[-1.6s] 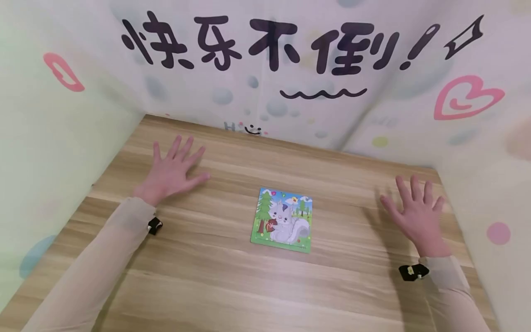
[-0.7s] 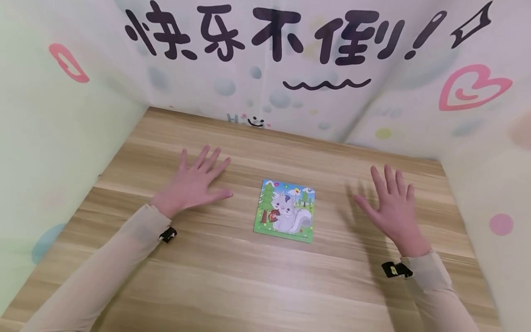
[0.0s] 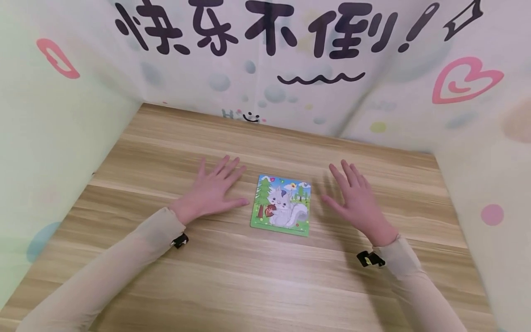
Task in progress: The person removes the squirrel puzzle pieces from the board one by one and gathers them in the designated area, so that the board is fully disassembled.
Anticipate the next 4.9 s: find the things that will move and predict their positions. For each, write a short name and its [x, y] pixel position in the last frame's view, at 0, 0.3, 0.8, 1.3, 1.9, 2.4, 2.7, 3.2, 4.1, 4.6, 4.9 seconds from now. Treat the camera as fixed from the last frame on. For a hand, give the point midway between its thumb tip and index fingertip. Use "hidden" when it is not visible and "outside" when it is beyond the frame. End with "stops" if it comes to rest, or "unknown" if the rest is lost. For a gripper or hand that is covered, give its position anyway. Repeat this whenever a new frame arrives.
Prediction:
left hand: [246, 183] [250, 185] [258, 189] [262, 188] unknown
right hand: [326, 182] [312, 182] [292, 184] [278, 186] [270, 187] [268, 189] [267, 190] [268, 192] [266, 188] stops

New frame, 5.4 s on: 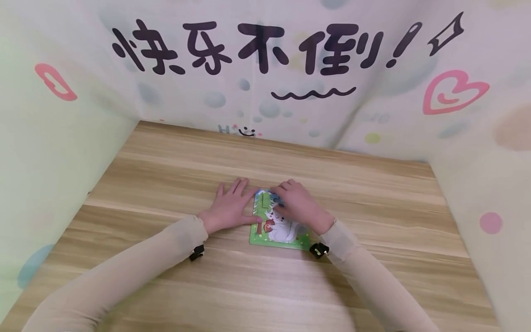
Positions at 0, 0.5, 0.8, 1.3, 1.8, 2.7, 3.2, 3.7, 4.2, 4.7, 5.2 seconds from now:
puzzle piece with green treetop: [266, 199] [282, 201] [294, 199] [317, 197] [331, 198] stops
right hand: [272, 199] [285, 202] [298, 200] [319, 198] [332, 197] [334, 199] [331, 198] [313, 197] [292, 200] [282, 202] [276, 206]

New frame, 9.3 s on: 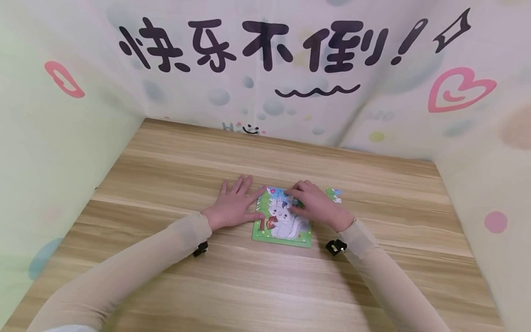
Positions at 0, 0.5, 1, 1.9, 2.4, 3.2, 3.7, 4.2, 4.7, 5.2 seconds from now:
puzzle piece with squirrel ear and sky: [285, 199] [290, 201] [301, 203] [335, 199] [349, 198] stops
right hand: [286, 201] [294, 203] [304, 206] [338, 202] [353, 201] [355, 201] [356, 201] [355, 201] [351, 198] [333, 200]

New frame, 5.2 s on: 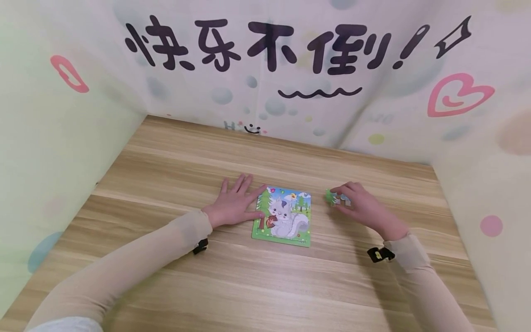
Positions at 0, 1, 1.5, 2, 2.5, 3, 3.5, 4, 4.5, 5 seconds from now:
puzzle piece with flowers and small trees: [300, 202] [300, 202] [301, 204] [301, 204] [301, 203] [301, 203] [304, 203] [321, 205] [348, 204] [370, 203]
right hand: [333, 200] [296, 212] [296, 212] [297, 213] [297, 211] [299, 208] [306, 203] [322, 205] [347, 205] [369, 205]

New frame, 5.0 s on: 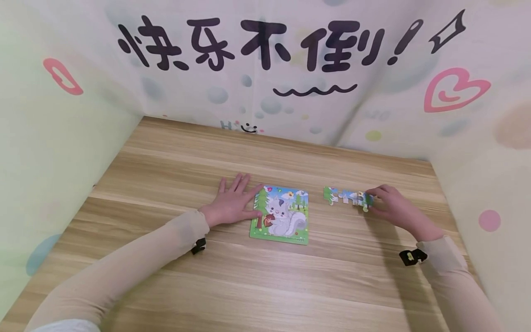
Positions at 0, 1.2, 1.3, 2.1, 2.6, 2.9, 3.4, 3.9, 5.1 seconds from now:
right hand: [366, 202] [369, 202] [369, 203] [336, 195] [300, 202] [277, 213] [271, 216] [268, 214] [268, 212]

